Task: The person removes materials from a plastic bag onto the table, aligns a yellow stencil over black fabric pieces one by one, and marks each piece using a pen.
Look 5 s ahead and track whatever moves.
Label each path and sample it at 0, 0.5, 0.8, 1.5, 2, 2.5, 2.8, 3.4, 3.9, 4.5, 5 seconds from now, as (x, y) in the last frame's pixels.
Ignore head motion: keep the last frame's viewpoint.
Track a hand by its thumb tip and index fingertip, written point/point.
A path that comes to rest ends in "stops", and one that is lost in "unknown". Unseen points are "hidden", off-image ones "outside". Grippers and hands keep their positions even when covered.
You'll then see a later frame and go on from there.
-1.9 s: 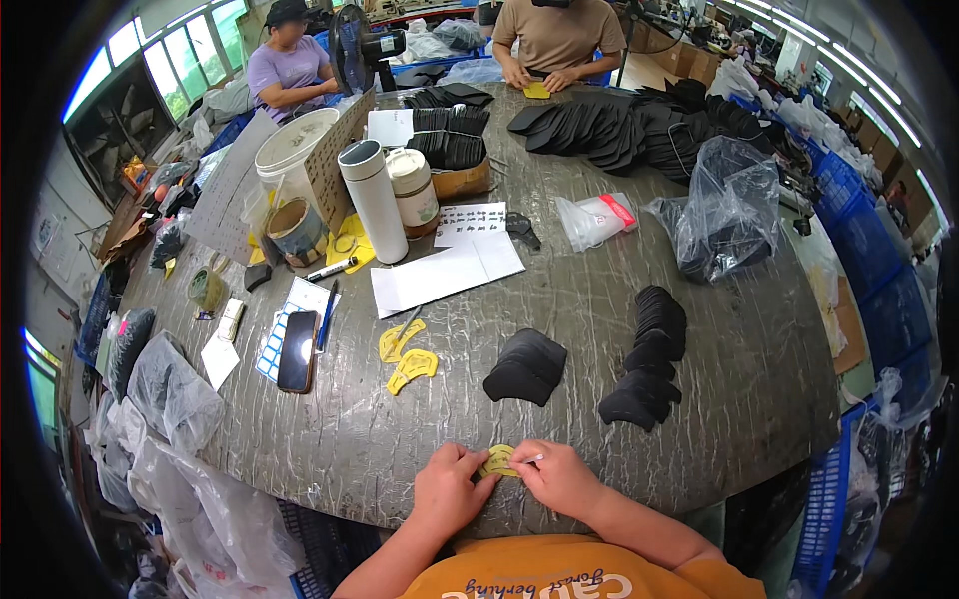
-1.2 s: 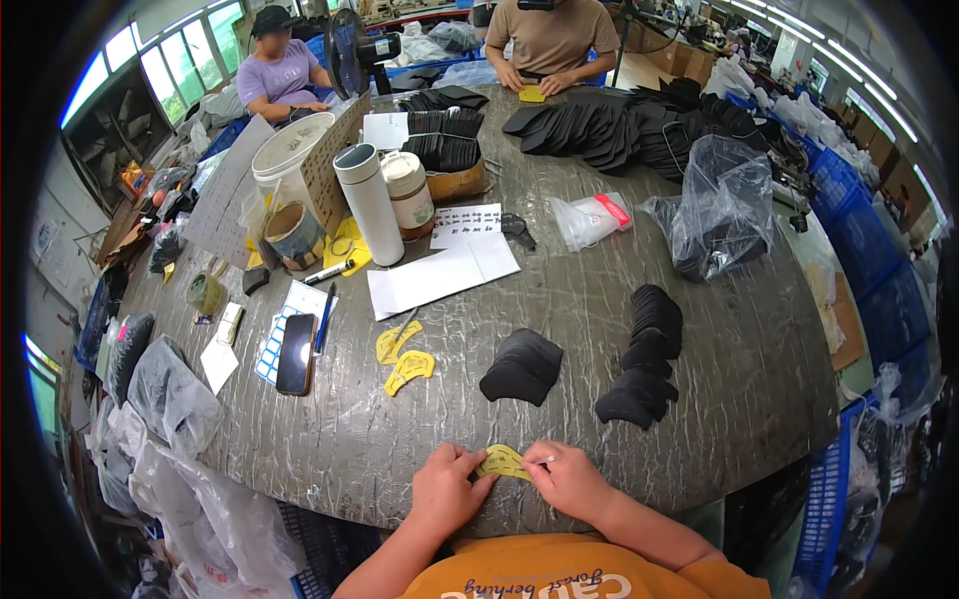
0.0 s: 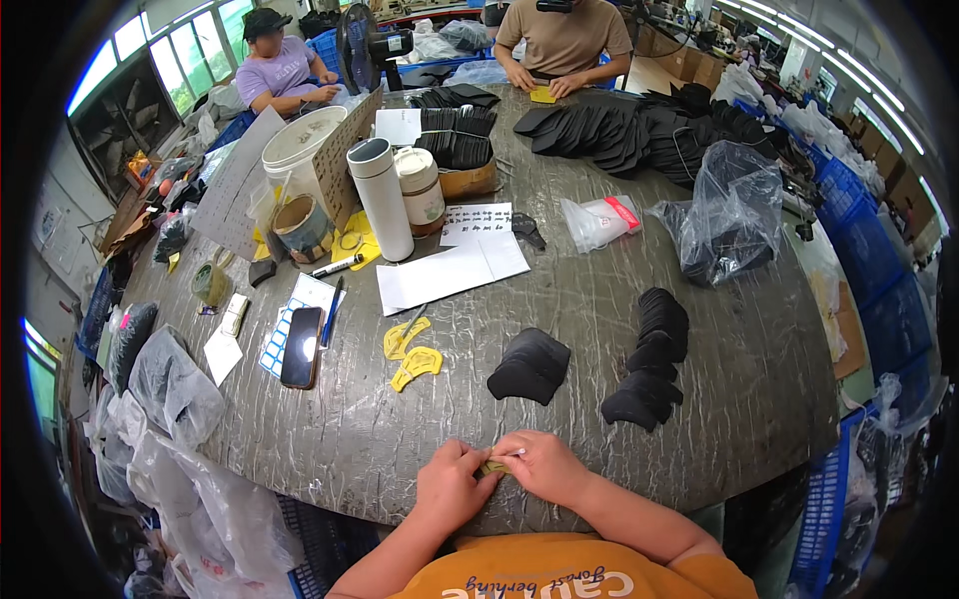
yellow stencil: (493, 466) (504, 461) (501, 461) (509, 460) (508, 462) (506, 465) (503, 497) (488, 475) (443, 442) (505, 473) (504, 474)
silver marking pen: (514, 452) (527, 442) (521, 445) (548, 449) (564, 463) (585, 450) (528, 455) (526, 444) (525, 434) (527, 488) (546, 469)
black fabric piece: hidden hidden hidden hidden hidden hidden (509, 463) (628, 418) stops
black fabric piece: hidden hidden hidden hidden hidden hidden hidden (519, 376) (507, 422) hidden hidden
right hand: (500, 460)/(499, 456) (509, 448)/(512, 447) (506, 450)/(510, 449) (532, 452)/(534, 451) (547, 466)/(550, 467) (566, 452)/(565, 446) (528, 478)/(535, 457) (523, 389)/(533, 334) (528, 449)/(534, 429) (521, 496)/(528, 478) (533, 472)/(542, 462)

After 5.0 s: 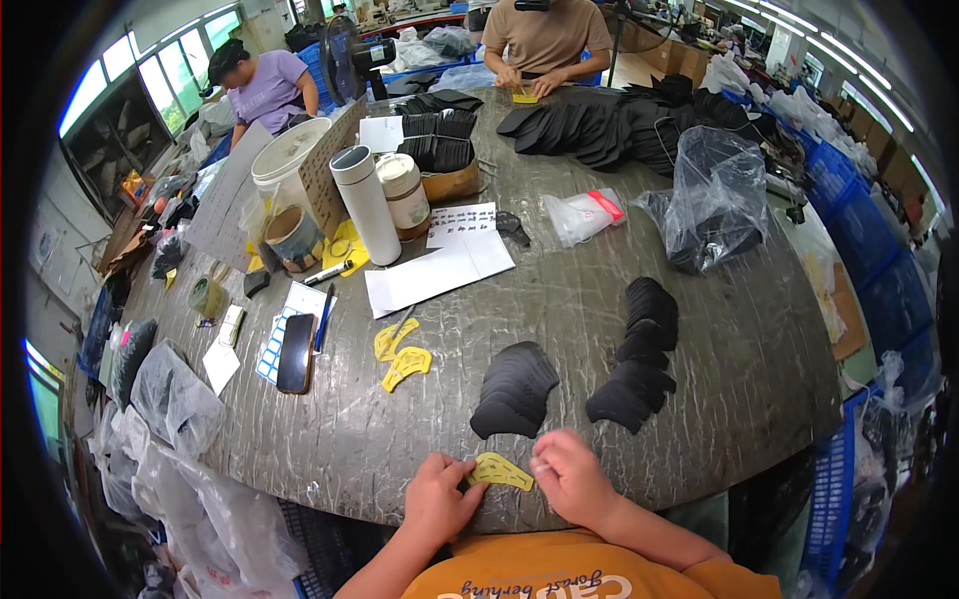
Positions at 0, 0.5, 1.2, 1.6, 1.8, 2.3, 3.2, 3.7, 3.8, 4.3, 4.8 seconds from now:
silver marking pen: (539, 463) (509, 473) (535, 472) (539, 474) (542, 474) (501, 471) (510, 455) (525, 450) (531, 452) (552, 468) (569, 471)
right hand: (526, 467)/(534, 456) (496, 477)/(501, 470) (519, 475)/(528, 473) (525, 477)/(532, 475) (528, 477)/(535, 475) (491, 477)/(494, 470) (493, 459)/(501, 456) (507, 453)/(512, 452) (512, 457)/(517, 455) (534, 471)/(540, 471) (550, 472)/(551, 468)

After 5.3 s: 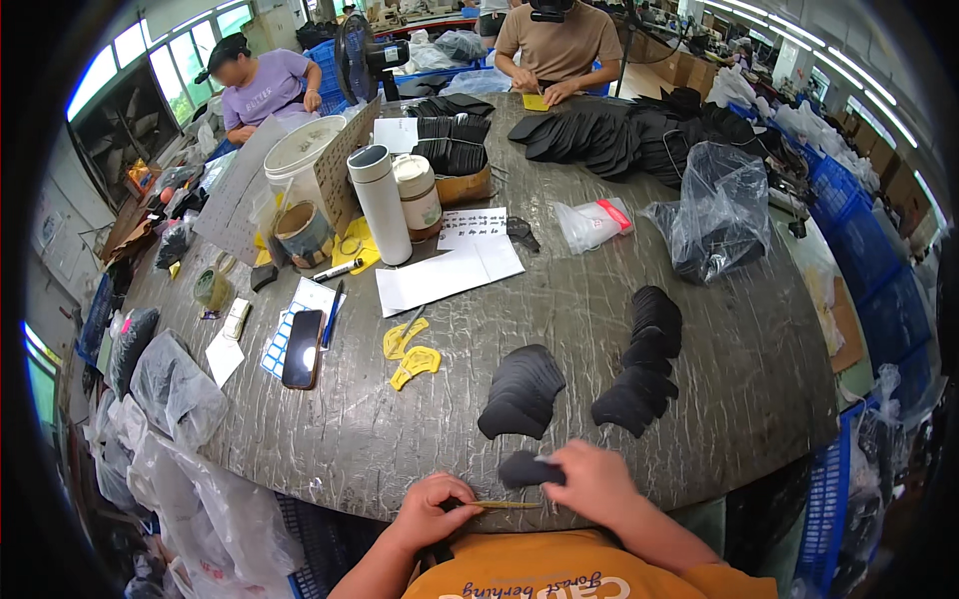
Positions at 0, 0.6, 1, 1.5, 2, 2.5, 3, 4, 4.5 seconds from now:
yellow stencil: (501, 505) (451, 457) (494, 473) (496, 473) (482, 470) (491, 472) (493, 472) (479, 477) (487, 473)
silver marking pen: (545, 460) (511, 458) (524, 457) (543, 456) (507, 474) (526, 470) (533, 472) (496, 461) (507, 452)
black fabric piece: (526, 470) (616, 416) stops
black fabric piece: (512, 419) (501, 460) hidden hidden hidden hidden hidden hidden hidden
left hand: (477, 508)/(470, 506) (432, 468)/(424, 454) (480, 489)/(470, 467) (482, 489)/(471, 466) stops
right hand: (549, 489)/(556, 466) (523, 477)/(534, 462) (514, 494)/(521, 478) (529, 455)/(540, 449) (492, 482)/(496, 475) (510, 476)/(518, 472) (518, 478)/(526, 473) (483, 470)/(487, 465) (492, 460)/(498, 456)

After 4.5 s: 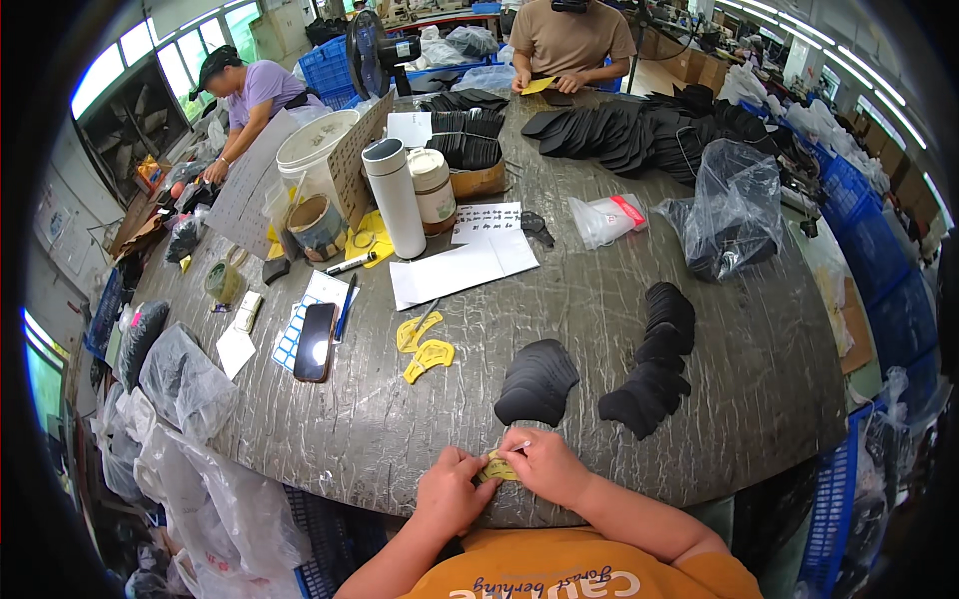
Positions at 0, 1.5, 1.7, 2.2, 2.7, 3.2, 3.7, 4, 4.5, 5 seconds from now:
yellow stencil: (498, 467) (510, 467) (509, 466) (506, 502) (487, 473) (508, 464) (509, 466) (512, 465) (497, 461) (504, 462)
silver marking pen: (518, 446) (558, 476) (564, 475) (529, 467) (538, 413) (537, 429) (535, 446) (534, 456) (522, 463) (537, 459)
black fabric piece: hidden hidden hidden (510, 471) (617, 416) stops
left hand: (498, 483)/(485, 464) (497, 482)/(484, 462) (495, 482)/(483, 461) (487, 508)/(472, 503) (467, 481)/(461, 465) (489, 474)/(480, 456) (499, 481)/(489, 457) stops
right hand: (503, 454)/(510, 451) (544, 478)/(551, 475) (551, 479)/(554, 475) (535, 487)/(543, 467) (541, 430)/(554, 417) (524, 486)/(537, 471) (527, 485)/(538, 473) (532, 465)/(542, 458) (507, 469)/(514, 462) (521, 466)/(530, 460)

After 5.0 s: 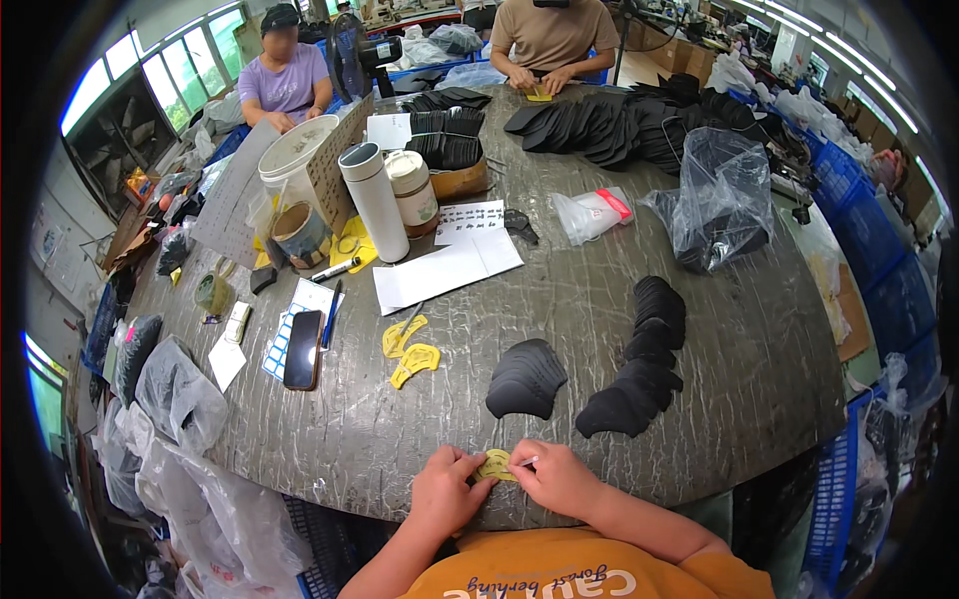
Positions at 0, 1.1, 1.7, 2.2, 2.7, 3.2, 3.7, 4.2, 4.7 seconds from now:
yellow stencil: (496, 464) (504, 466) (480, 473) (489, 472) (498, 466) (505, 466) (506, 466) (505, 496) (497, 495)
silver marking pen: (527, 461) (544, 470) (499, 467) (504, 456) (519, 446) (542, 457) (560, 478) (531, 456) (582, 422)
black fabric piece: hidden hidden hidden hidden hidden hidden hidden (499, 468) (599, 412)
left hand: (495, 482)/(482, 459) (493, 481)/(483, 459) (491, 480)/(481, 469) (495, 481)/(483, 463) (494, 481)/(483, 460) (495, 482)/(484, 460) (494, 481)/(482, 461) (488, 495)/(478, 488) (476, 498)/(469, 490)
right hand: (511, 468)/(521, 462) (531, 473)/(540, 470) (492, 477)/(495, 468) (492, 463)/(494, 457) (503, 452)/(511, 449) (524, 461)/(528, 457) (544, 481)/(551, 479) (529, 470)/(532, 452) (575, 440)/(585, 415)

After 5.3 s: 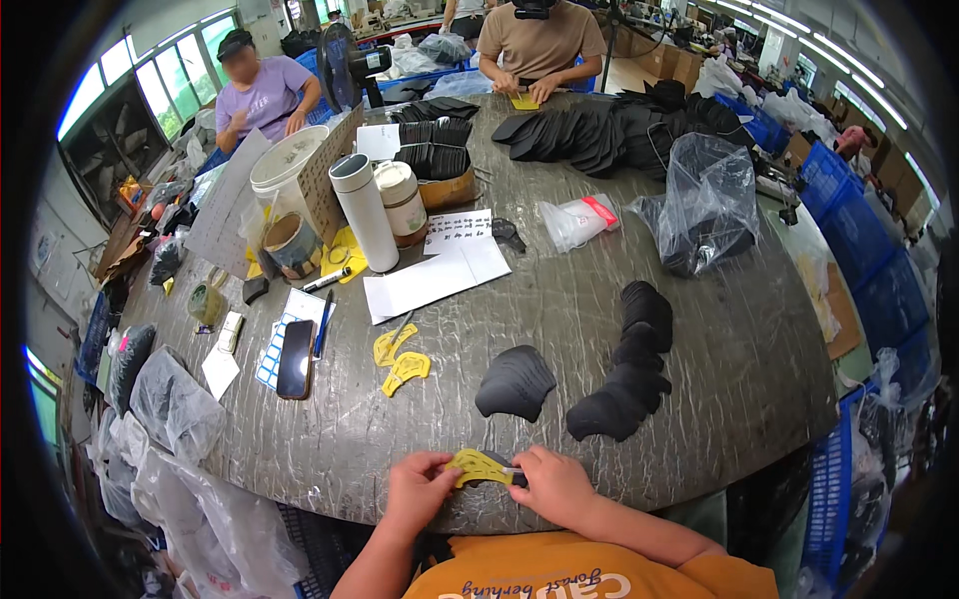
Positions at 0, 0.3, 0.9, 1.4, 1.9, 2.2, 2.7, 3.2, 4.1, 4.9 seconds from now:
silver marking pen: (512, 470) (512, 469) (512, 464) (514, 463) (525, 467) (531, 468) (503, 463) (488, 458) (517, 448) (546, 480)
left hand: (458, 471)/(451, 459) (481, 480)/(472, 463) stops
right hand: (514, 489)/(521, 470) (513, 489)/(519, 471) (495, 472)/(501, 466) (500, 469)/(507, 464) (511, 472)/(519, 468) (515, 472)/(526, 470) (492, 471)/(501, 464) (477, 470)/(483, 461) (499, 454)/(507, 450) (533, 481)/(541, 478)

